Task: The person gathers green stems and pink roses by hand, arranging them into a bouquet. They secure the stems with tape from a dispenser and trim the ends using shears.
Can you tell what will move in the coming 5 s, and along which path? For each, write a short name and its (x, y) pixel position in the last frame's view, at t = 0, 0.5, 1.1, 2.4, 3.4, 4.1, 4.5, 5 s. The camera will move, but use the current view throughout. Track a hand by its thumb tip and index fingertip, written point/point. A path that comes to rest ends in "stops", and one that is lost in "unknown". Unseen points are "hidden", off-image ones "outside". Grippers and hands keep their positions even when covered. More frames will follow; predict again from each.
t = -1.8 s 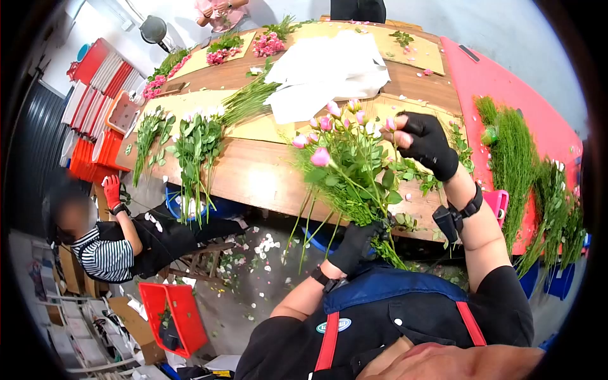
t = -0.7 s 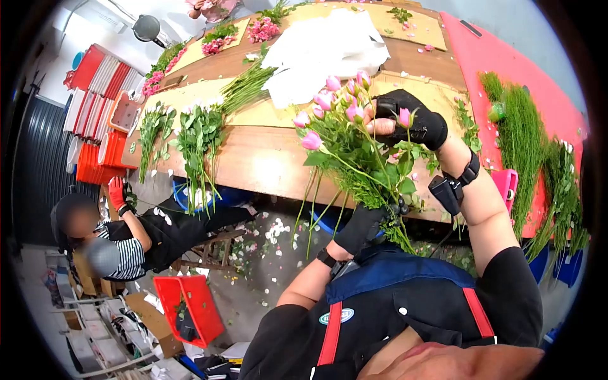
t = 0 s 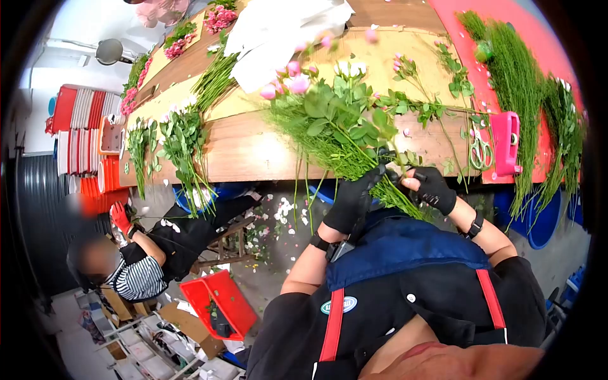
bouquet of pink roses and greenery: (337, 138) (332, 134) (330, 151) (357, 129) (374, 124) (354, 130) (352, 126) (342, 131)
pink spray rose stems: (418, 106) (418, 106) (418, 106) (418, 106) (418, 106) (430, 122) (419, 113) (419, 113)
left hand: (378, 182)/(383, 166) (387, 176)/(391, 167) (376, 162)/(374, 153) (395, 195)/(398, 167) (407, 164)/(410, 160) (396, 174)/(397, 159) (391, 175)/(394, 159) (378, 181)/(382, 167)
right hand: (405, 182)/(403, 183) (417, 184)/(415, 175) (442, 161)/(440, 162) (420, 185)/(420, 182) (470, 138)/(472, 137) (485, 136)/(487, 134) (561, 170)/(563, 163) (409, 204)/(408, 197)

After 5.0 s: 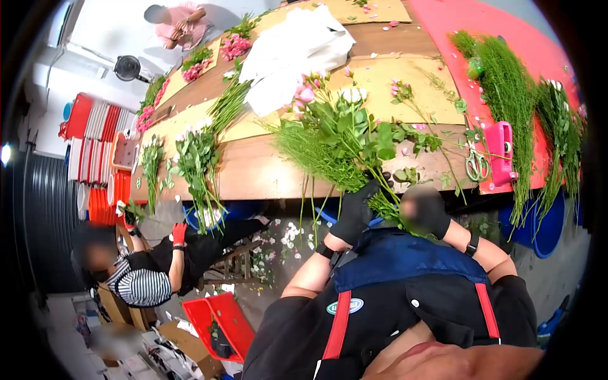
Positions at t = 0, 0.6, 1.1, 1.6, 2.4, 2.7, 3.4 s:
bouquet of pink roses and greenery: (342, 147) (285, 199) (250, 230) (248, 224) (257, 226) (247, 230) (242, 230)
leafy white rose stems: (353, 106) (353, 106) (353, 106) (343, 128) (269, 206) (261, 210) hidden
left hand: (376, 192)/(379, 179) (327, 221)/(329, 208) (286, 237)/(297, 230) (284, 228)/(296, 226) (308, 257)/(307, 242) (296, 249)/(294, 233) (282, 239)/(284, 228)
right hand: (404, 211)/(404, 205) (354, 247)/(354, 237) (337, 172)/(354, 164) (359, 176)/(361, 174) (305, 240)/(307, 240) (292, 240)/(294, 240) (287, 240)/(288, 233)

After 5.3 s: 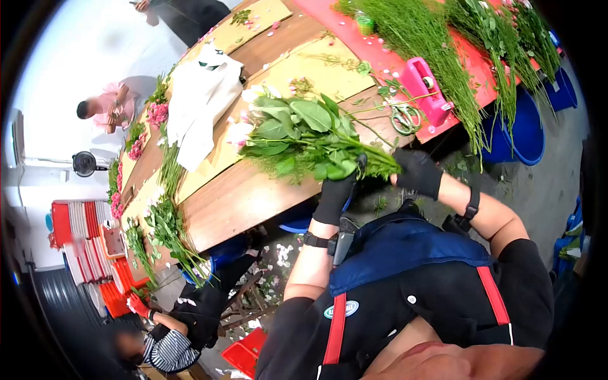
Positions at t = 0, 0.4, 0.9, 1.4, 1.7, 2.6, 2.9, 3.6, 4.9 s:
bouquet of pink roses and greenery: (309, 141) (343, 154) (369, 151) (399, 172) (381, 158) (419, 177) (419, 177) (378, 152) (491, 39)
pink spray rose stems: (335, 117) (335, 117) (335, 117) (335, 117) (335, 117) (335, 117) (335, 117) (335, 117) (322, 125)
left hand: (364, 174)/(362, 155) (440, 157)/(440, 136) (460, 138)/(445, 129) (480, 142)/(466, 135) (475, 136)/(462, 129) (466, 140)/(453, 148) (463, 139)/(458, 140) (475, 146)/(463, 134) (376, 127)/(376, 136)
right hand: (393, 180)/(394, 163) (455, 160)/(448, 144) (455, 103)/(455, 103) (470, 122)/(464, 113) (463, 124)/(460, 119) (462, 139)/(459, 132) (463, 140)/(461, 129) (503, 147)/(503, 118) (401, 108)/(400, 105)

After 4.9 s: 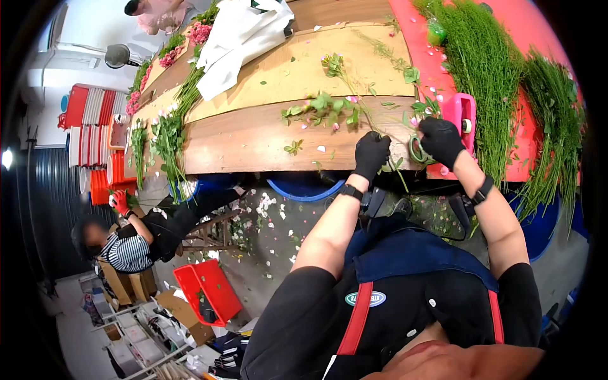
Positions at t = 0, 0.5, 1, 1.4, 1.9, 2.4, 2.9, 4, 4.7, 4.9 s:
pink spray rose stems: (342, 109) (358, 73) (365, 89) stops
small bunch of feathery green stems: hidden hidden hidden hidden hidden hidden hidden hidden (520, 138) (502, 154)
left hand: (389, 139)/(385, 148) (365, 141)/(366, 134) (321, 151)/(319, 131) (335, 185)/(336, 178) (431, 162)/(434, 156) (453, 168)/(455, 159) (452, 171)/(454, 162) (445, 177)/(446, 169) (501, 149)/(503, 135) (500, 152)/(500, 152)
right hand: (421, 136)/(423, 133) (387, 146)/(389, 143) (420, 172)/(424, 168) (504, 186)/(505, 188) (521, 179)/(523, 177) (510, 147)/(511, 147) (530, 154)/(531, 157) (527, 167)/(526, 172) (515, 200)/(512, 199) (507, 203)/(501, 201)

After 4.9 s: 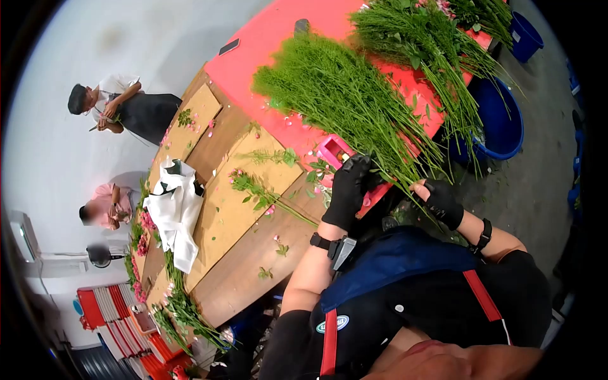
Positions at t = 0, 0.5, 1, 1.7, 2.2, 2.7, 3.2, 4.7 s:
small bunch of feathery green stems: (375, 161) (347, 167) (308, 185) (325, 187) (320, 184) (311, 209) (276, 283) (247, 340)
left hand: (370, 165)/(373, 161) (360, 169)/(367, 155) (326, 188)/(323, 170) (340, 196)/(340, 181) (343, 194)/(343, 178) (326, 206)/(328, 192) (299, 281)/(300, 269) (267, 348)/(267, 340)
right hand: (415, 189)/(411, 190) (418, 217)/(418, 216) (394, 117)/(398, 116) (422, 133)/(426, 132) (392, 196)/(389, 191) (411, 188)/(418, 184) (417, 162)/(423, 157) (283, 343)/(290, 338)

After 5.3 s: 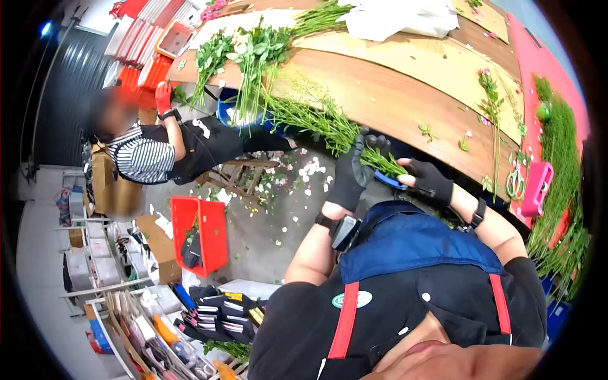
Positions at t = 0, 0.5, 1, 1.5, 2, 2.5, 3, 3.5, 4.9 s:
small bunch of feathery green stems: (333, 131) (253, 134) (285, 79) (260, 81) (289, 72) (336, 64) (358, 55) (374, 49) (390, 46)
left hand: (356, 135)/(365, 130) (260, 124)/(263, 123) (298, 78)/(313, 72) (270, 76)/(284, 72) (300, 63)/(317, 69) (348, 54)/(365, 63) (367, 53)/(382, 61) (382, 44)/(395, 51) (407, 54)/(409, 56)
right hand: (399, 179)/(401, 176) (454, 184)/(456, 179) (373, 144)/(376, 137) (357, 150)/(370, 154) (381, 163)/(392, 169) (426, 169)/(433, 175) (497, 158)/(504, 158) (500, 159)/(504, 159) (471, 13)/(473, 14)

